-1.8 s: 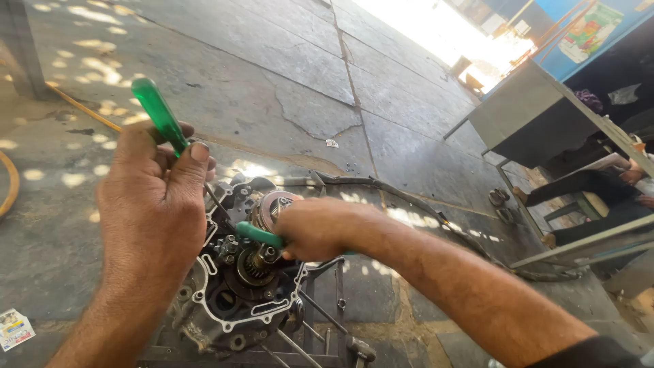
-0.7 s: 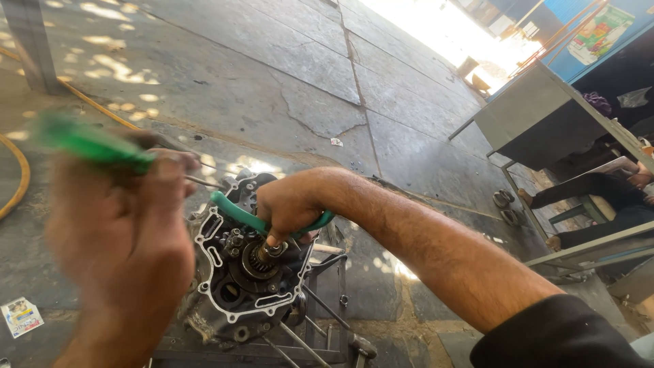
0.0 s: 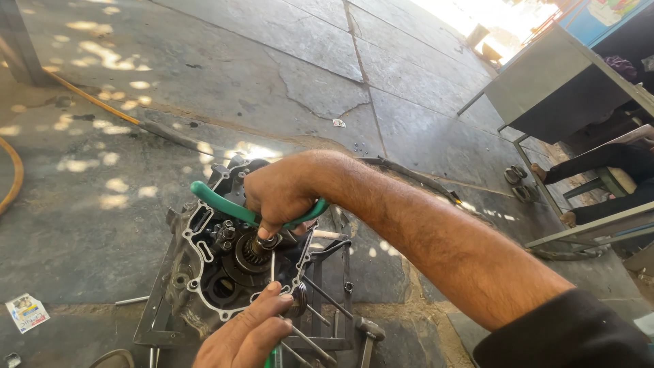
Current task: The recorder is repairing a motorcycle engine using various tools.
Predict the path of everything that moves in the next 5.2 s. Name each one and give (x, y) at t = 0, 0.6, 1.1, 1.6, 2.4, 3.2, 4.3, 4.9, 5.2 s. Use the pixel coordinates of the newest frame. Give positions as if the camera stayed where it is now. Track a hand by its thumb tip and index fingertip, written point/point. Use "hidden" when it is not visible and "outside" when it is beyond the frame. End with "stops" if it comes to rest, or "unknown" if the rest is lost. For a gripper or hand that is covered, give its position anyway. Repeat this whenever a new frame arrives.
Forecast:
green-handled screwdriver: (273, 317) (283, 307) (312, 312) (289, 304) (282, 295) (277, 293) (246, 311) (262, 312) (255, 312)
teal-handled needle-nose pliers: (261, 220) (265, 220) (269, 221) (286, 221) (298, 222) (335, 253) (368, 256) (384, 266) (377, 274)
left hand: (285, 338)/(277, 318) (295, 326)/(289, 316) (327, 320)/(322, 305) (310, 325)/(308, 309) (299, 339)/(298, 328) (286, 337)/(291, 328) (270, 349)/(266, 322) (281, 336)/(286, 329) (265, 344)/(269, 328)
right hand: (262, 236)/(273, 229) (262, 237)/(276, 231) (263, 239)/(282, 233) (270, 232)/(285, 235) (284, 227)/(289, 230) (318, 253)/(306, 243) (359, 245)/(345, 226) (380, 255)/(366, 232) (370, 265)/(357, 241)

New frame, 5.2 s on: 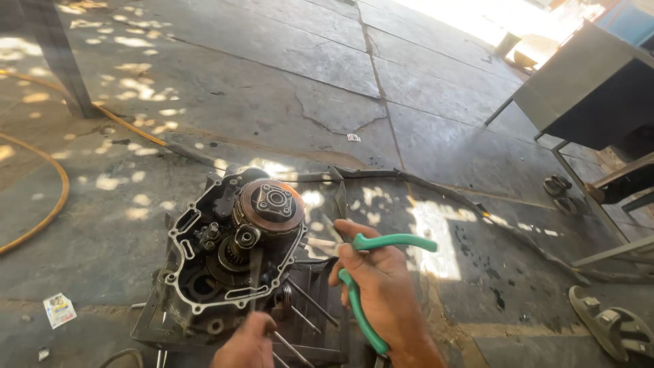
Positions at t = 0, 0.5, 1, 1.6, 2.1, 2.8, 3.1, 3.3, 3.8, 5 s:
green-handled screwdriver: (253, 305) (241, 295) (211, 291) (210, 247) (212, 240) (197, 233) (208, 228) (211, 251) (223, 227) hidden
teal-handled needle-nose pliers: (354, 258) (337, 261) (303, 293) (309, 276) (317, 268) (313, 270) (316, 261) (325, 264) (334, 257) (324, 261)
left hand: (262, 335)/(266, 320) (258, 325)/(261, 315) (216, 334)/(226, 314) (170, 315)/(195, 249) (149, 281)/(171, 254) (153, 262)/(176, 239) (153, 270)/(159, 253) (165, 293)/(155, 275) (171, 265)/(163, 262) (251, 241)/(258, 218)
right hand: (342, 247)/(337, 228) (316, 263)/(316, 234) (290, 301)/(282, 272) (298, 280)/(293, 263) (307, 267)/(299, 249) (303, 273)/(292, 252) (306, 263)/(295, 243) (315, 262)/(305, 239) (324, 256)/(313, 236) (311, 264)/(303, 241)

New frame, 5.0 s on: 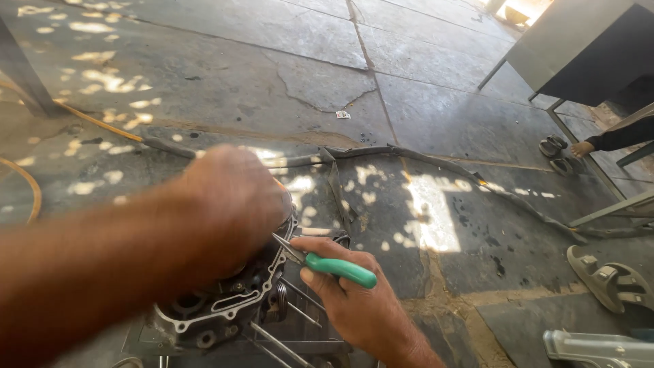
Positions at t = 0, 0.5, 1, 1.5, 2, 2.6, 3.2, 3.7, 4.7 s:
green-handled screwdriver: hidden hidden (181, 244) hidden hidden (187, 249) hidden hidden (150, 203)
teal-handled needle-nose pliers: (315, 266) (346, 268) (345, 271) (337, 264) (333, 264) (332, 262) (333, 262) (347, 257) (277, 270)
left hand: (231, 256)/(236, 230) (194, 206)/(184, 203) (122, 241)/(143, 255) (163, 281)/(156, 277) (235, 283)/(203, 301) (153, 286)/(153, 253) (206, 256)/(188, 248) (168, 213)/(170, 218) (131, 224)/(127, 228)
right hand: (301, 272)/(290, 247) (334, 275)/(319, 248) (328, 275)/(314, 243) (322, 270)/(306, 236) (320, 271)/(308, 242) (320, 267)/(306, 234) (320, 269)/(307, 235) (332, 259)/(322, 225) (262, 268)/(255, 256)

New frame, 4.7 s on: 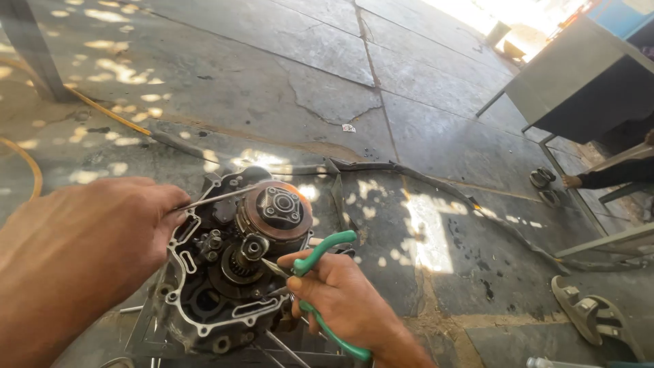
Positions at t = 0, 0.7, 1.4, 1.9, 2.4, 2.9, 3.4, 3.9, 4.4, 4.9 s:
green-handled screwdriver: (192, 205) (171, 214) (175, 216) (187, 233) (216, 277) (206, 282) (235, 280) (248, 289) (236, 302) (240, 301)
teal-handled needle-nose pliers: (305, 283) (297, 245) (309, 251) (273, 210) (265, 215) (267, 217) (269, 217) (272, 220) (269, 227) (340, 226)
left hand: (174, 225)/(165, 228) (156, 223)/(158, 224) (137, 241)/(145, 238) (148, 268)/(152, 258) (173, 308)/(176, 310) (162, 334)/(175, 296) (213, 327)/(198, 319) (253, 321)/(241, 330) (245, 326)/(237, 291) (244, 318)/(236, 281)
right hand: (292, 281)/(282, 267) (282, 249)/(281, 251) (292, 247)/(286, 249) (259, 218)/(271, 226) (255, 229)/(275, 230) (257, 227)/(273, 231) (258, 228)/(273, 232) (260, 232)/(270, 236) (257, 237)/(268, 240) (326, 220)/(305, 208)

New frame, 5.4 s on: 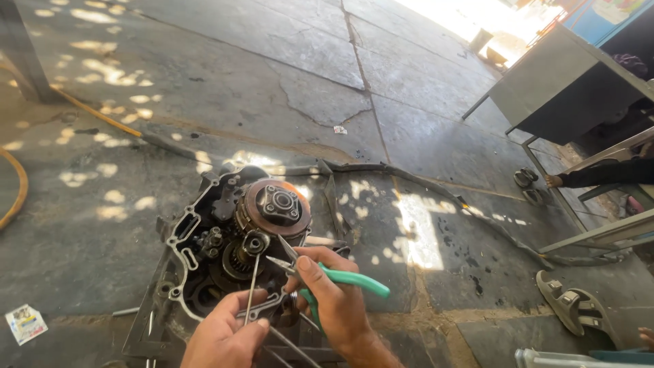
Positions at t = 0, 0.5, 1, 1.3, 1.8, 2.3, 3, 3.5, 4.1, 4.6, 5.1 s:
green-handled screwdriver: (248, 312) (272, 310) (292, 307) (290, 303) (284, 309) (282, 306) (274, 308) (283, 312) (286, 330) (290, 308) (292, 291)
teal-handled needle-nose pliers: (312, 280) (298, 269) (302, 273) (307, 277) (306, 274) (308, 279) (298, 285) (305, 281) (295, 286) (299, 286) (317, 280)
left hand: (266, 319)/(262, 299) (294, 310)/(285, 292) (301, 313)/(284, 276) (299, 308)/(287, 270) (297, 310)/(282, 271) (284, 313)/(276, 274) (278, 318)/(275, 282) (284, 310)/(284, 281) (288, 252)/(301, 278) (287, 245)/(297, 263) (300, 276)/(310, 279)
right hand: (304, 259)/(289, 257) (272, 253)/(271, 255) (291, 245)/(276, 252) (304, 251)/(282, 256) (301, 243)/(286, 264) (313, 248)/(288, 262) (294, 259)/(279, 267) (299, 254)/(288, 257) (278, 294)/(269, 280) (311, 321)/(294, 305) (338, 307)/(322, 307)

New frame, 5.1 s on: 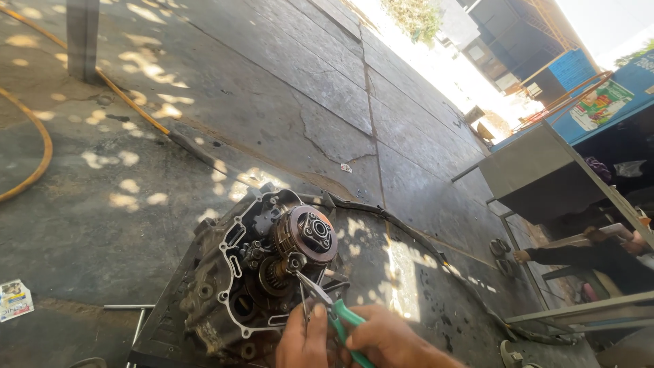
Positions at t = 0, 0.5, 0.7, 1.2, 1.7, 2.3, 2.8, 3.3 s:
green-handled screwdriver: (306, 315) (290, 313) (287, 310) (291, 312) (284, 310) (282, 312) (286, 310) (291, 310)
teal-handled needle-nose pliers: (336, 311) (335, 320) (330, 319) (329, 315) (322, 280) (338, 324) (343, 317) (341, 304)
left hand: (319, 302)/(322, 307) (309, 313)/(301, 294) (302, 305)/(296, 289) (305, 307)/(299, 294) (298, 306)/(295, 292) (297, 307)/(292, 295) (300, 305)/(301, 297) (303, 305)/(304, 298)
right hand: (354, 342)/(335, 338) (354, 348)/(325, 334) (344, 350)/(329, 340) (342, 338)/(334, 321) (328, 315)/(312, 296) (360, 365)/(330, 348) outside (362, 338)/(336, 322)

